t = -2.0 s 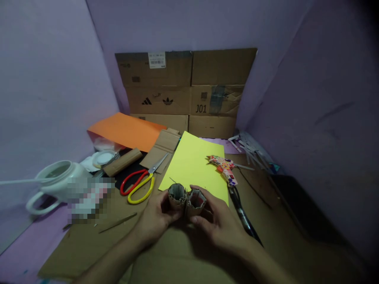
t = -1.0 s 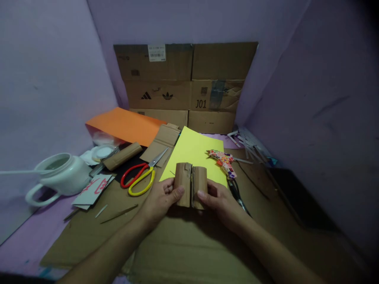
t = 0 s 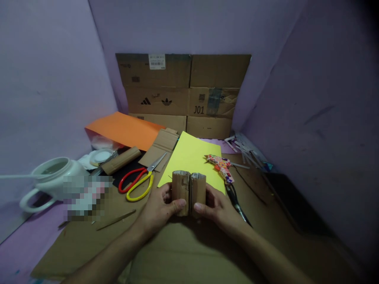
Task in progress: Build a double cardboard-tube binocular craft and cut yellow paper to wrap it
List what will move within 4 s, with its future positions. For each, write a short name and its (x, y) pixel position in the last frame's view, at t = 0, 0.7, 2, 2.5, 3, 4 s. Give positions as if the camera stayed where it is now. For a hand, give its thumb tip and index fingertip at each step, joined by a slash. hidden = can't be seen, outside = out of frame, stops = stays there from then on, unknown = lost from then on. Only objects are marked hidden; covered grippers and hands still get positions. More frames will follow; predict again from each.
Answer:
short cardboard tube: (198, 194) (200, 195) (198, 204) (204, 198) stops
long cardboard tube: (121, 161) (121, 161) (127, 151) (197, 175) (194, 160) (138, 174)
left hand: (188, 201)/(185, 187) (187, 214)/(183, 194) (130, 158)/(129, 150) (188, 187)/(205, 163) (190, 174)/(197, 149) (190, 202)/(189, 193)
right hand: (193, 206)/(188, 186) (190, 207)/(187, 194) (193, 229)/(188, 200) (203, 217)/(194, 191) (201, 215)/(195, 193) (198, 211)/(193, 198)

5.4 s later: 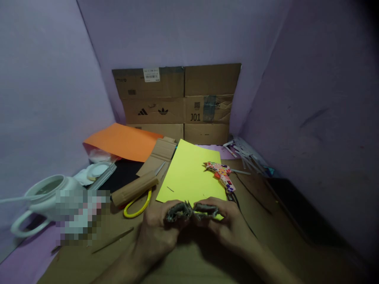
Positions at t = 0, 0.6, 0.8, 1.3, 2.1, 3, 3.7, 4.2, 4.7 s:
short cardboard tube: (178, 215) (178, 207) (180, 208) (173, 199) (185, 215) stops
short cardboard tube: (205, 214) (199, 212) (201, 213) (204, 205) (198, 214) (196, 214) (199, 216) (197, 214) (184, 200)
left hand: (185, 216)/(187, 214) (188, 220)/(187, 205) (189, 219)/(188, 205) (180, 206)/(173, 185) (190, 220)/(188, 204) (191, 225)/(190, 205) (188, 224)/(188, 206) (187, 217)/(187, 202) (176, 202)/(173, 193)
right hand: (200, 221)/(194, 211) (193, 238)/(193, 210) (192, 243)/(192, 211) (203, 214)/(192, 198) (226, 198)/(225, 209) (203, 213)/(199, 212) (228, 185)/(230, 204) (198, 221)/(197, 195) (220, 182)/(225, 184)

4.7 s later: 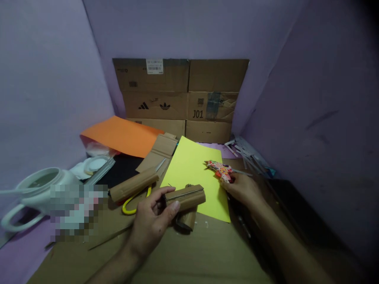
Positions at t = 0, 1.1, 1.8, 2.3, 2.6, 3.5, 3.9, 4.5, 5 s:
short cardboard tube: (185, 198) (174, 191) (175, 191) (174, 191) (174, 191) (175, 192) (175, 191) stops
floral hot glue gun: (221, 170) (207, 199) (205, 202) (207, 200) (207, 199) (206, 201) (209, 196) (212, 191) (213, 190)
left hand: (178, 201)/(174, 191) (169, 200)/(165, 181) (169, 201)/(167, 182) (168, 200)/(167, 182) (170, 201)/(167, 183) (171, 202)/(169, 184) (172, 200)/(168, 184) stops
right hand: (221, 181)/(225, 183) (207, 215)/(200, 201) (206, 218)/(194, 194) (208, 217)/(198, 208) (208, 215)/(198, 206) (207, 216)/(197, 209) (207, 212)/(204, 205) (209, 205)/(204, 200) (210, 205)/(206, 203)

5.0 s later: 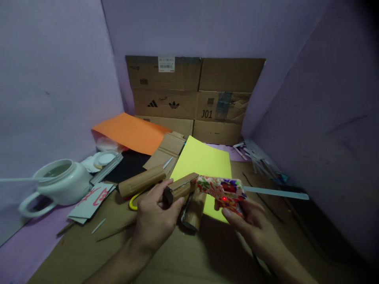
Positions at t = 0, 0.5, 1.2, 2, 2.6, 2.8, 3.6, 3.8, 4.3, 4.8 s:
short cardboard tube: (181, 189) (181, 188) (182, 188) (181, 188) (183, 187) (183, 187) (184, 192) (184, 192) (170, 178) (172, 180)
floral hot glue gun: (224, 192) (225, 190) (225, 190) (227, 188) (229, 178) (234, 162) (230, 156) (229, 155) (227, 152) (227, 152)
left hand: (180, 197)/(174, 181) (180, 197)/(173, 181) (180, 196)/(173, 181) (179, 197)/(173, 181) (181, 196)/(173, 182) (180, 195)/(173, 182) (181, 199)/(174, 186) (181, 198)/(173, 184) (168, 186)/(157, 173) (170, 188)/(161, 175)
right hand: (220, 207)/(215, 205) (220, 206)/(216, 203) (220, 205)/(216, 202) (223, 202)/(219, 199) (227, 191)/(226, 190) (234, 170)/(236, 170) unknown

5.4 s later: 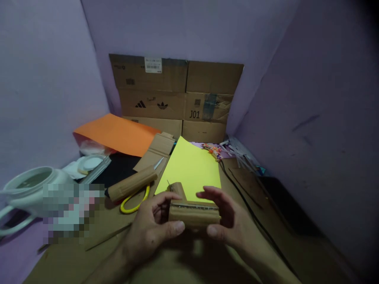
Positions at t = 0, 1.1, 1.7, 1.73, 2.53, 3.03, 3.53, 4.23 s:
short cardboard tube: (178, 194) (178, 194) (180, 212) (180, 212) (188, 202) (183, 195) (165, 179) (166, 179)
short cardboard tube: (194, 214) (236, 229) (210, 226) stops
floral hot glue gun: (213, 150) (213, 150) (213, 150) (213, 150) (213, 150) (213, 150) (215, 148) (232, 136)
left hand: (184, 221)/(181, 198) (169, 184)/(175, 182) (162, 206)/(182, 199) (161, 205)/(180, 199) (173, 214)/(179, 188) (175, 206)/(176, 186) (160, 189)/(155, 173) (159, 188)/(159, 174)
right hand: (207, 229)/(207, 192) (238, 229)/(222, 216) (218, 206)/(216, 192) (219, 206)/(217, 190) (195, 218)/(193, 194) (215, 186)/(211, 174) (215, 150)/(216, 147) (229, 152)/(232, 157)

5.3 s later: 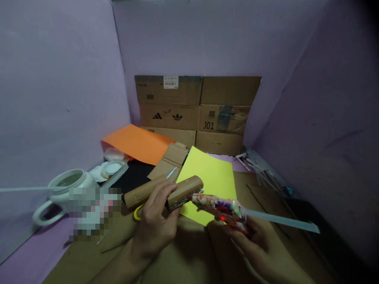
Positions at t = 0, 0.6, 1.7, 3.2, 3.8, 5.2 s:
short cardboard tube: (184, 192) (183, 193) (181, 192) (190, 240) (193, 233) (190, 231)
floral hot glue gun: (223, 211) (227, 207) (234, 200) (237, 186) stops
left hand: (175, 202)/(178, 186) (175, 202)/(177, 187) (174, 201)/(172, 185) (184, 248)/(192, 226) (194, 232)/(198, 228) (185, 239)/(189, 227)
right hand: (222, 224)/(213, 214) (227, 220)/(219, 213) (234, 214)/(231, 216) (224, 215)/(225, 212) (219, 236)/(220, 223) (195, 240)/(192, 225)

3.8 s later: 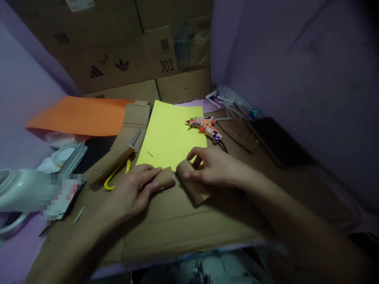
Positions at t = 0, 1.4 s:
left hand: (160, 181)/(167, 176) (154, 189)/(158, 178)
right hand: (185, 175)/(187, 164) (164, 186)/(161, 176)

